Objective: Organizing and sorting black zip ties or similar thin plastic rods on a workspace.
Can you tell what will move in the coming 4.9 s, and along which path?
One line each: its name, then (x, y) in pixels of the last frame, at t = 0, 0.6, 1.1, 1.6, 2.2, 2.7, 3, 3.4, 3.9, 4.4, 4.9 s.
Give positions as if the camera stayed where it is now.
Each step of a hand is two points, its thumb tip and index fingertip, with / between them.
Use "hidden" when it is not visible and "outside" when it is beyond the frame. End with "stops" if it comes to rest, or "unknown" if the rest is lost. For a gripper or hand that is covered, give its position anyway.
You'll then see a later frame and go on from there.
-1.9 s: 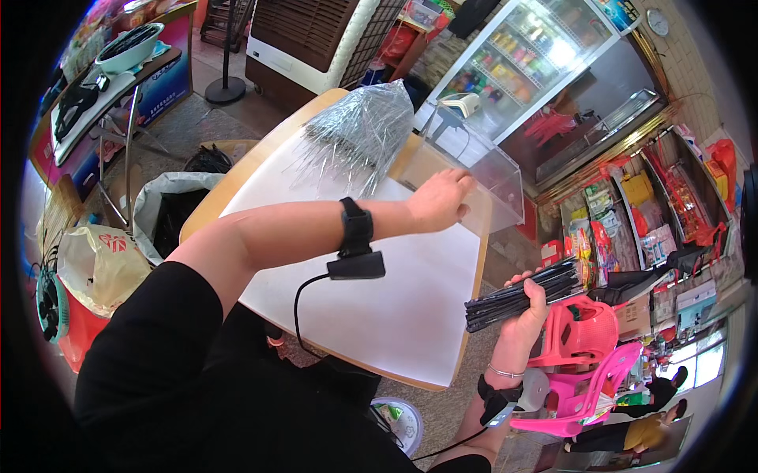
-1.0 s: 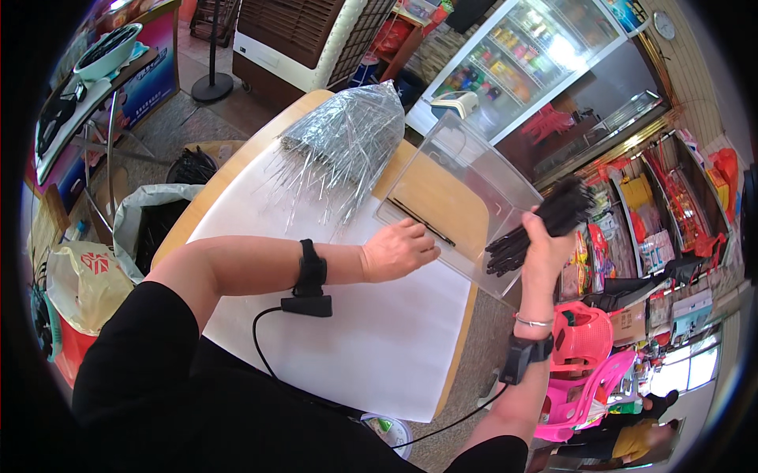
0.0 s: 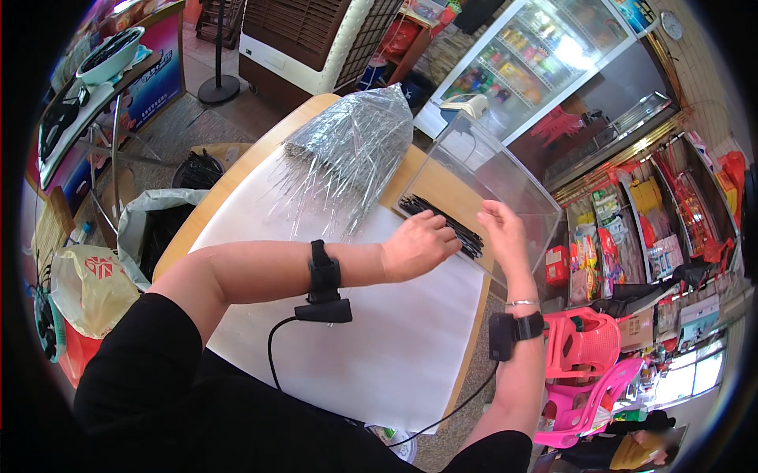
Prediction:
clear plastic box: (480, 199) (470, 202) (472, 201) (467, 189) (468, 190) (468, 167) (468, 154) (489, 155) (480, 155) (475, 176) (458, 187)
neat bundle of black rods: (443, 225) (440, 223) (441, 226) (434, 217) (439, 217) (450, 202) (462, 191) (480, 189) (456, 165) (449, 189) (425, 206)
left hand: (440, 252)/(452, 247) (477, 185)/(471, 180) (459, 171)/(455, 160) (402, 176)/(403, 162) (386, 181)/(401, 159) (389, 156)/(392, 156) (376, 173)/(385, 160) (406, 166)/(417, 173) (400, 139)/(402, 131) (406, 136)/(408, 131) (373, 161)/(387, 148)
right hand: (476, 217)/(481, 204) (470, 298)/(472, 291) (456, 312)/(457, 303) (446, 322)/(449, 313) (450, 333)/(452, 324) (440, 331)/(441, 323) (435, 328)/(436, 320) (432, 329)/(433, 322) stops

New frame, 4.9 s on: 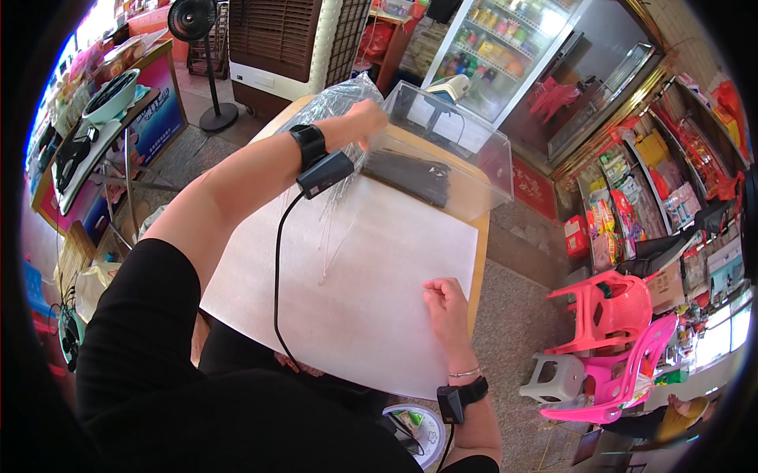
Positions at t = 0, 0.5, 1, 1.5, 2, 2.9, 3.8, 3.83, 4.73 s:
white woven sack: (155, 229) (155, 229) (155, 229) (174, 248) (185, 248) stops
cream plastic bag with red print: (95, 290) (95, 290) (95, 290) (95, 290) (95, 290) (117, 317) (119, 310) (121, 310) (133, 310)
left hand: (354, 144)/(365, 131) (367, 113)/(361, 120) (259, 174)/(259, 170) (168, 231)/(170, 231) (179, 270)/(178, 271) (139, 317)/(139, 321) (133, 300)/(132, 302) (134, 305)/(132, 306) (164, 302)/(168, 299)
right hand: (427, 293)/(429, 288) (428, 294)/(430, 289) (369, 256)/(368, 249) (375, 247)/(376, 244) (381, 247)/(381, 246) (376, 244)/(377, 241) (384, 246)/(384, 243) (383, 247)/(383, 243) (382, 251)/(382, 250)

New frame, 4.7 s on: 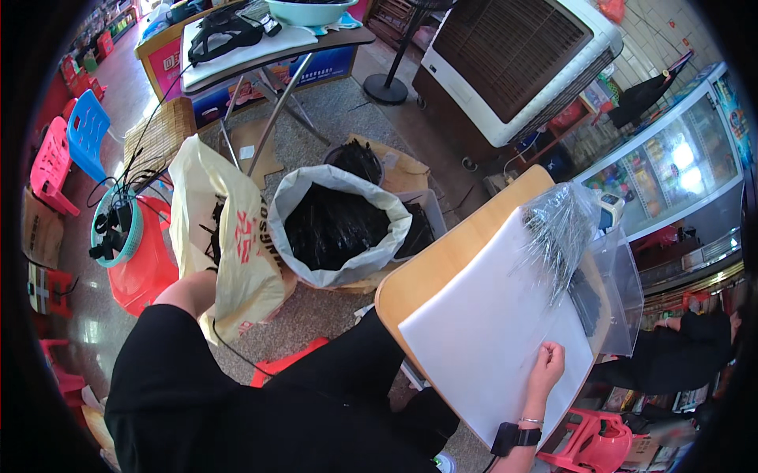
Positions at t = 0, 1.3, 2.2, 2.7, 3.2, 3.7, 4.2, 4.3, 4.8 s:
cream plastic bag with red print: (225, 242) (238, 244) (229, 245) (227, 237) (227, 259) stops
loose bunch of black rods: hidden hidden hidden hidden (209, 233) (182, 191) (287, 18) outside (614, 240)
left hand: (263, 250)/(268, 246) (349, 246)/(353, 241) (329, 231)/(333, 224) (241, 235)/(242, 225) (212, 240)/(216, 227) (177, 201)/(182, 180) (244, 38)/outside (351, 3)/outside (583, 252)/(592, 225)
right hand: (545, 349)/(544, 347) (542, 347)/(543, 345) (541, 350)/(541, 348) (540, 342)/(541, 339) (541, 339)/(540, 336) (539, 337)/(539, 336) (537, 334)/(536, 333) (536, 334)/(535, 333) (515, 347)/(516, 345)

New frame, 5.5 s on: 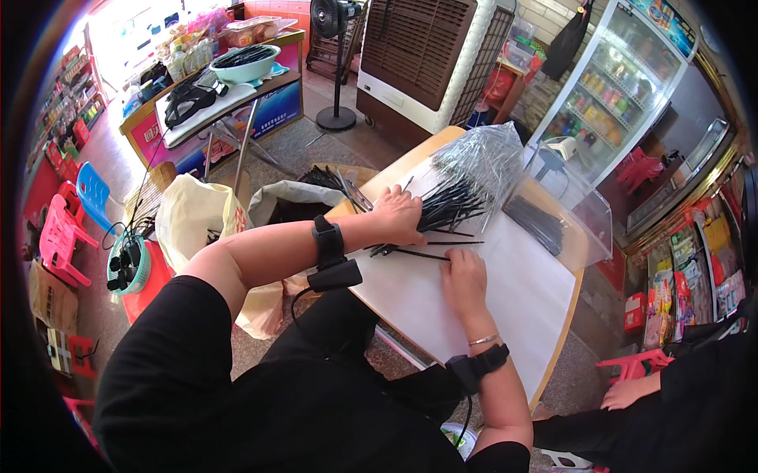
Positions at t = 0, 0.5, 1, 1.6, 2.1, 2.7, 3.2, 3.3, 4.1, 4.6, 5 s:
loose bunch of black rods: (426, 213) (434, 220) (421, 235) (424, 230) (417, 232) (426, 229) (421, 230) (420, 229) (428, 227) (428, 221) (424, 220)
left hand: (421, 242)/(409, 206) (427, 252)/(416, 211) (392, 220)/(389, 187) (380, 214)/(389, 186) (364, 250)/(354, 243) (349, 233)/(354, 221) (412, 194)/(403, 170) (407, 198)/(394, 178) (398, 278)/(391, 218) (390, 271)/(390, 209) (388, 259)/(377, 205)
right hand: (445, 264)/(449, 257) (446, 249)/(458, 245) (419, 241)/(431, 219) (406, 243)/(424, 216) (413, 245)/(427, 218) (409, 240)/(424, 217) (425, 240)/(434, 221) (425, 240)/(434, 223) (462, 234)/(467, 223) (433, 250)/(446, 226) (431, 243)/(443, 220)

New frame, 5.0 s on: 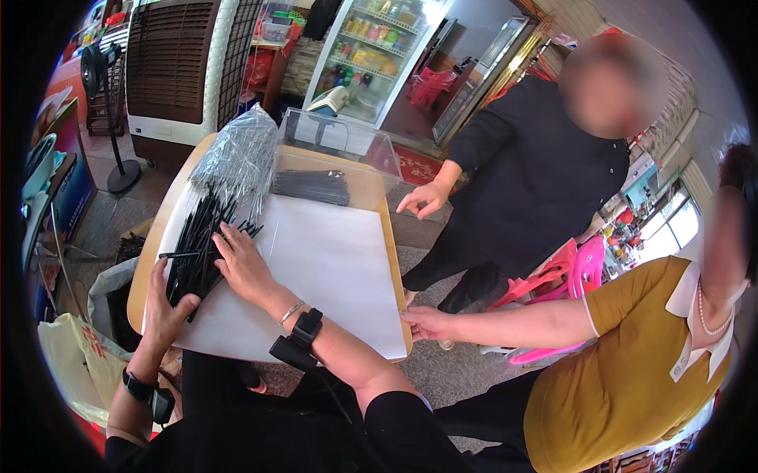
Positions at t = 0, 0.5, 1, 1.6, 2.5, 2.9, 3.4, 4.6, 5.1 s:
hinged black rod: hidden hidden hidden hidden (254, 239) (280, 229) (270, 222) (271, 251) (239, 258)
left hand: (195, 301)/(161, 256) (193, 276)/(178, 243) (195, 272)/(182, 245) (177, 262)/(178, 251) (222, 285)/(207, 242) (220, 270)/(206, 227) (223, 273)/(206, 234) (262, 288)/(263, 284) (240, 269)/(242, 263)
right hand: (222, 263)/(219, 236) (322, 252)/(339, 236) (391, 266)/(384, 273) (380, 256)/(385, 247) (254, 250)/(261, 237) (300, 240)/(302, 237) (297, 245)/(290, 245) (260, 259)/(268, 259) (281, 262)/(276, 254)

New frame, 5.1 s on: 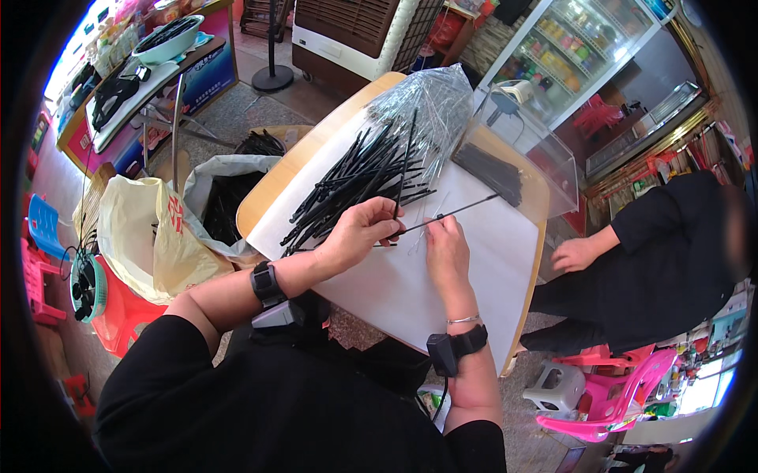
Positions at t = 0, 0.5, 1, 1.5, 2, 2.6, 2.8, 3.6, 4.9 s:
hinged black rod: (400, 213) (431, 208) (430, 202) (426, 196) (428, 199) (437, 215) (444, 233) (442, 237) (439, 251)
thin silver wire: hidden hidden hidden (459, 244) (472, 217) (506, 230) (488, 226) (467, 241) hidden
left hand: (397, 224)/(400, 218) (426, 224)/(430, 219) (420, 223)/(424, 217) (419, 220)/(425, 215) (420, 223)/(424, 218) (427, 237)/(433, 231) (430, 251)/(437, 243) (427, 252)/(437, 241) (435, 264)/(442, 255)
right hand: (434, 233)/(433, 223) (435, 230)/(443, 238) (432, 233)/(439, 238) (467, 254)/(469, 262) (490, 240)/(486, 234) (495, 230)/(492, 227) (486, 225)/(482, 223) (466, 231)/(461, 230) (465, 235)/(461, 235)

